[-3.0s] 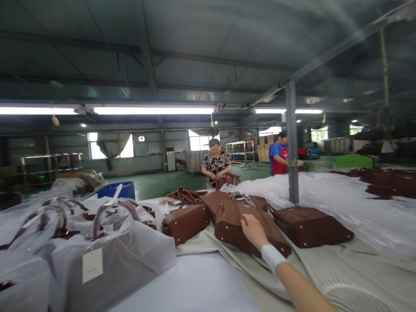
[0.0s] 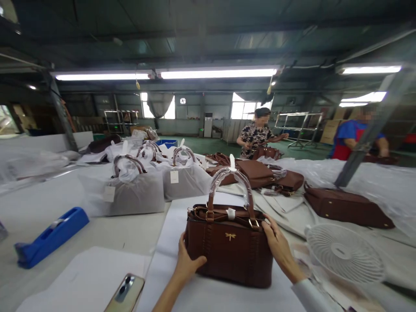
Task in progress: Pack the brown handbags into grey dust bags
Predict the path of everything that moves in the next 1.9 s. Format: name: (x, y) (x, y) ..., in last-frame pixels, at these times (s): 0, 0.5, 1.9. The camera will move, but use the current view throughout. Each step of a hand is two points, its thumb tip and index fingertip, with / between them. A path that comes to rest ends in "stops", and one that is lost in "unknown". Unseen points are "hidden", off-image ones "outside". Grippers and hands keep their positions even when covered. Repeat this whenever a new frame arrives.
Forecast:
brown handbag with gold dragonfly emblem: (229, 247) (219, 245) (220, 243)
left hand: (201, 254)/(185, 232) (196, 266)/(181, 247) (191, 270)/(180, 251)
right hand: (264, 220)/(263, 213) (261, 222)/(265, 212) (304, 295)/(300, 294)

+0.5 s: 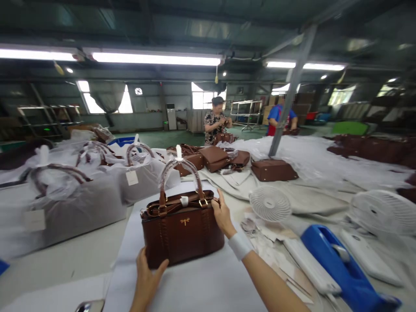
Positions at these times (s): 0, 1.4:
right hand: (214, 198)/(219, 189) (248, 243)/(247, 243)

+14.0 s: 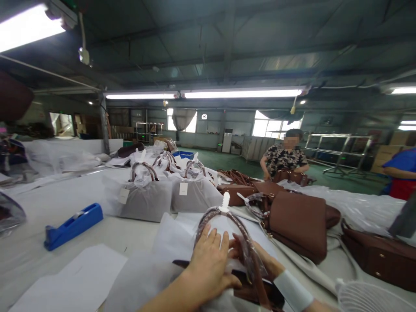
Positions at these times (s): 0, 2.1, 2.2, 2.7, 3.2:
brown handbag with gold dragonfly emblem: (228, 286) (209, 278) (207, 295) (217, 300) (225, 273)
translucent grey dust bag: (169, 277) (179, 270) (186, 293) (206, 299) (201, 265)
left hand: (244, 285)/(229, 235) (232, 247)/(233, 250) (228, 246)/(228, 252) (228, 252)/(226, 260) (216, 276)/(223, 273)
right hand: (232, 232)/(222, 246) (213, 277)/(217, 264) (215, 273)/(219, 268) (225, 265)/(230, 277) (241, 266)/(226, 245)

